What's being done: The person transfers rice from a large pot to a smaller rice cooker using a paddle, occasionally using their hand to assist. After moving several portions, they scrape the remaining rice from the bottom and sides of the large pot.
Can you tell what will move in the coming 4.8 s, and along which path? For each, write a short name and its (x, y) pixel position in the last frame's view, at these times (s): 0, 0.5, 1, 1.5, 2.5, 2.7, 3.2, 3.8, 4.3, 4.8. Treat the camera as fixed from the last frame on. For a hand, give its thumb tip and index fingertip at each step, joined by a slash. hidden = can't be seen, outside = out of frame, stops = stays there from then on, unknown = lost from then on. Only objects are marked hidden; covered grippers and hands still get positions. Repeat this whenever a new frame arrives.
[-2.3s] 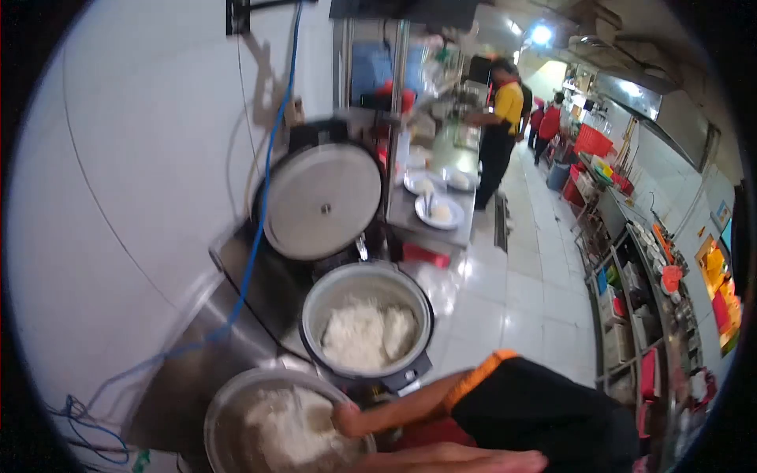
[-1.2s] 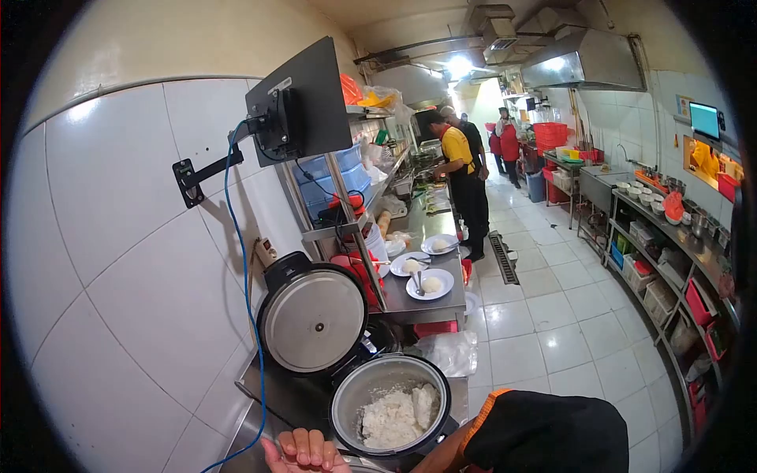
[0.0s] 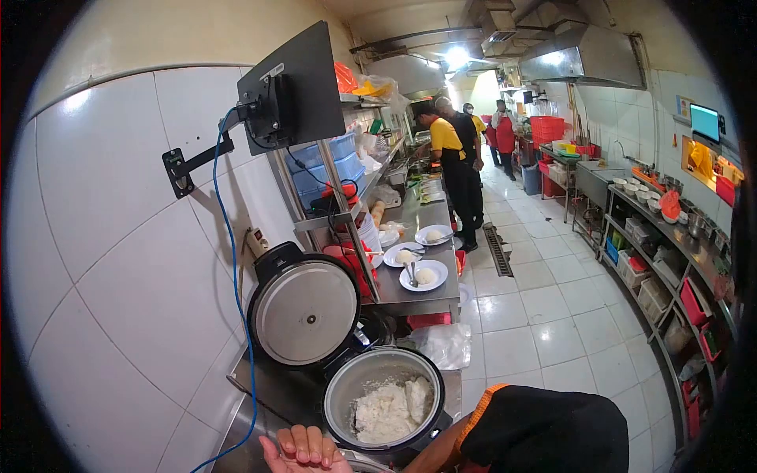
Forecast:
left hand: (264, 439)/(291, 453) (260, 443)/(287, 455) (257, 448)/(282, 460) (252, 454)/(277, 465) (248, 466)/outside (247, 464)/outside (256, 466)/outside outside outside outside

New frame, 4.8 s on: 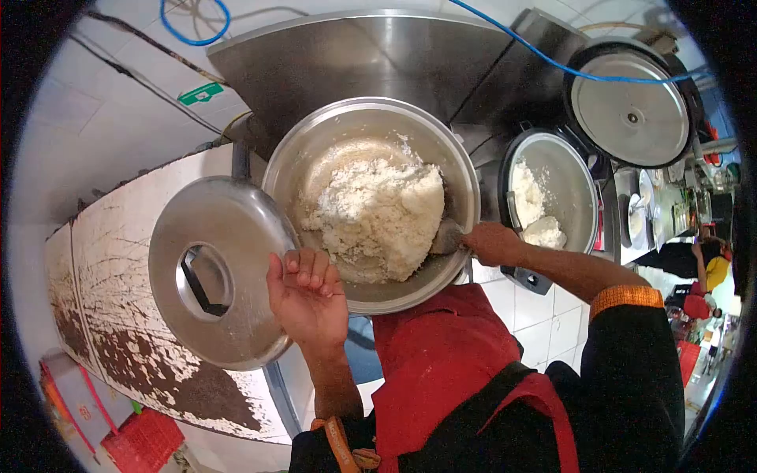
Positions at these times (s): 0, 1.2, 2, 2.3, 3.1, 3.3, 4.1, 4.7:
plastic-wrapped rice paddle: (450, 239) (423, 266) (450, 218) (450, 207) (392, 198) (393, 198) (404, 198) (419, 216)
cooked white rice: (378, 219) (378, 219) (378, 219) (378, 219) (361, 181) (354, 177) (368, 162) (351, 177)
left hand: (270, 257)/(290, 273) (255, 263)/(275, 272) (274, 252)/(293, 260) (285, 243)/(303, 251) (271, 283)/(290, 289) (250, 315)/(270, 317) (284, 240)/(305, 236) (296, 172)/(320, 154)
right hand: (480, 254)/(473, 245) (453, 285)/(444, 267) (473, 230)/(467, 221) (472, 225)/(462, 207) (403, 209)/(405, 199) (401, 210)/(404, 201) (412, 214)/(416, 199) (440, 238)/(439, 222)

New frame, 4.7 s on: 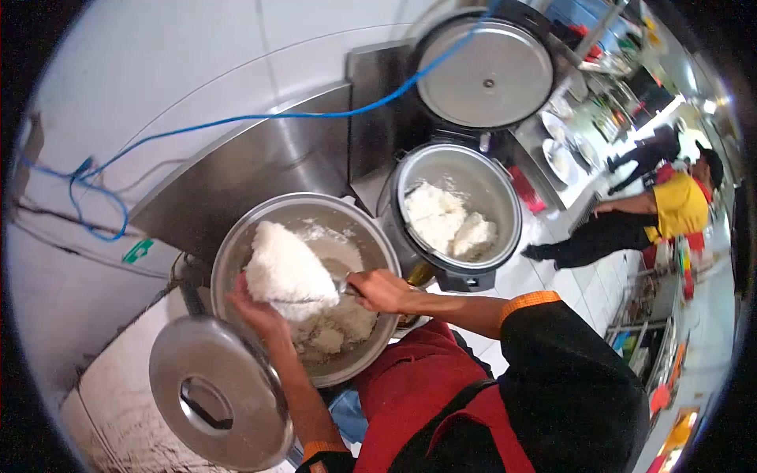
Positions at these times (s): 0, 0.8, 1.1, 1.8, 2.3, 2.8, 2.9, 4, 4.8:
plastic-wrapped rice paddle: (336, 286) (515, 220) (491, 218) (330, 245) (315, 252) (311, 271) (311, 273) (305, 283) (319, 264)
cooked white rice: (287, 272) (443, 197) (311, 298) (311, 298) (311, 298) (311, 308) (308, 307) (305, 316) (282, 282)
left hand: (227, 296)/(241, 273) (431, 170)/(428, 169) (440, 204)/(442, 201) (302, 372)/(311, 364) (291, 402)/(302, 392) (295, 411)/(304, 404) (291, 404)/(301, 396) (294, 409)/(299, 403) (277, 363)/(275, 356)
right hand: (362, 295)/(354, 283) (531, 229)/(525, 211) (519, 218)/(517, 214) (354, 236)/(355, 234) (328, 228)/(321, 230) (321, 268)/(309, 272) (321, 271)/(310, 274) (321, 278)/(303, 281) (329, 267)/(318, 258)

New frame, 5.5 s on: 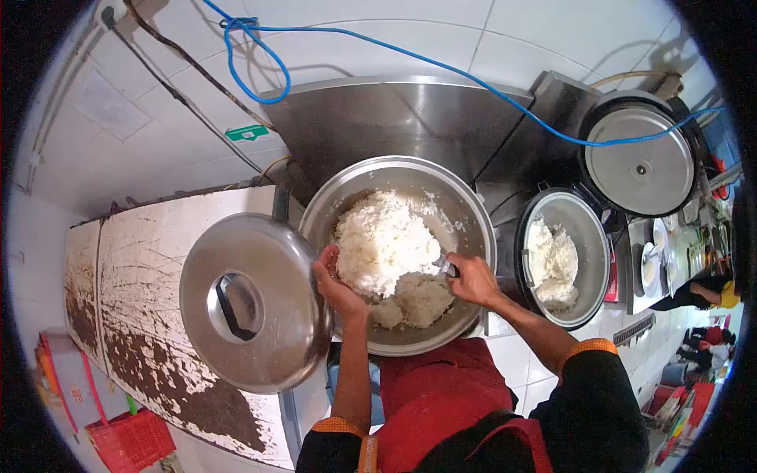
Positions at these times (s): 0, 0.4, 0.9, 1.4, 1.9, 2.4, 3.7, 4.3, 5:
plastic-wrapped rice paddle: (441, 266) (441, 267) (438, 267) (444, 268) (472, 277) (600, 285) (421, 208) (419, 224) (390, 253)
cooked white rice: (383, 244) (387, 244) (389, 241) (397, 238) (429, 245) (609, 244) (357, 278) stops
left hand: (312, 264)/(332, 246) (311, 259)/(331, 243) (312, 247)/(336, 234) (315, 236)/(331, 222) (353, 235)/(371, 224) (555, 205)/(560, 205) (323, 340)/(336, 335) (301, 350)/(317, 344) (301, 347)/(318, 339)
right hand: (453, 277)/(451, 266) (453, 280)/(451, 268) (458, 286)/(449, 264) (461, 290)/(456, 269) (487, 300)/(486, 284) (602, 301)/(605, 291) (440, 237)/(440, 219) (431, 250)/(420, 239) (417, 245)/(424, 238)

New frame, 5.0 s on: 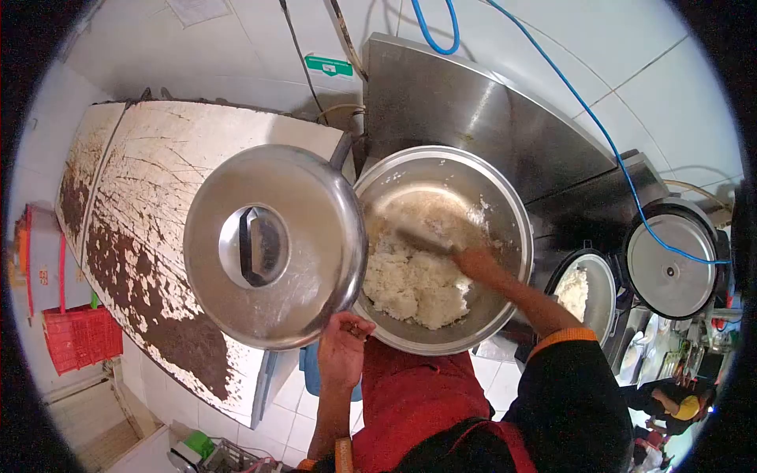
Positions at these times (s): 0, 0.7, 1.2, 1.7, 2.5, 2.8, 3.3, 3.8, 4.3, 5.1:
plastic-wrapped rice paddle: (428, 245) (484, 244) (489, 237) (469, 248) (448, 253) (467, 255) (465, 272) (489, 281) (613, 347) (516, 284)
cooked white rice: (414, 284) (414, 284) (414, 284) (414, 284) (424, 256) (458, 248) (470, 267) (491, 273) (639, 341) (455, 308)
left hand: (329, 320)/(350, 317) (389, 274)/(409, 271) (359, 300)/(377, 295) (338, 329)/(359, 327) (396, 295)/(388, 280) (398, 267)/(388, 239) (383, 241)/(412, 222) (421, 238)/(446, 213) (627, 288)/(625, 284) (385, 319)/(397, 339)
right hand: (459, 248)/(465, 243) (495, 326)/(466, 317) (526, 315)/(515, 309) (490, 237)/(493, 238) (466, 258)/(461, 249) (483, 269)/(477, 256) (482, 291)/(485, 280) (503, 303)/(504, 294) (607, 365)/(613, 361) (547, 293)/(546, 289)

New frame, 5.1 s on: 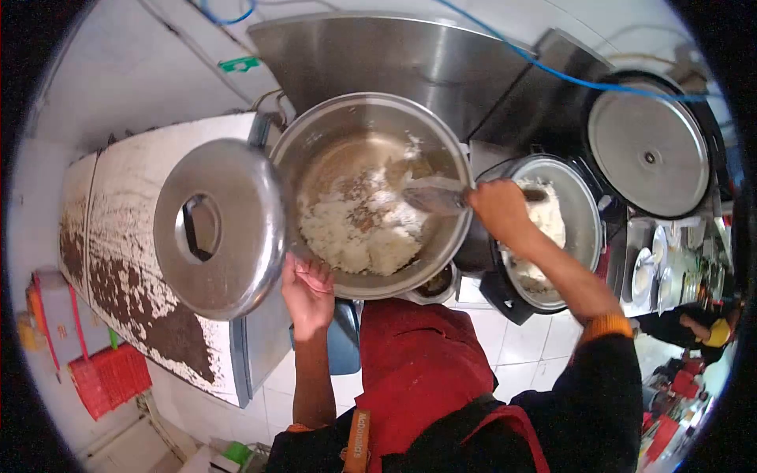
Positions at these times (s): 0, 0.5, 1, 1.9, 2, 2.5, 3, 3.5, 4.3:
plastic-wrapped rice paddle: (440, 200) (388, 222) (391, 218) (390, 200) (416, 199) (588, 255) (570, 236) (358, 166) (366, 227)
cooked white rice: (361, 234) (354, 242) (369, 241) (299, 195) (302, 182) (506, 186) (367, 235) (367, 235) (365, 262)
left hand: (287, 256)/(301, 274) (242, 316)/(259, 325) (311, 242)/(307, 230) (305, 151)/(318, 144) (332, 129)/(344, 124) (604, 166)/(596, 173) (382, 175)/(413, 184) (203, 298)/(260, 280) (167, 294)/(219, 257)
right hand: (481, 203)/(480, 199) (405, 220)/(398, 218) (418, 215)/(409, 205) (429, 218)/(423, 203) (454, 221)/(449, 203) (588, 287)/(599, 282) (583, 280)/(593, 268) (390, 175)/(385, 164) (377, 230)/(392, 222)

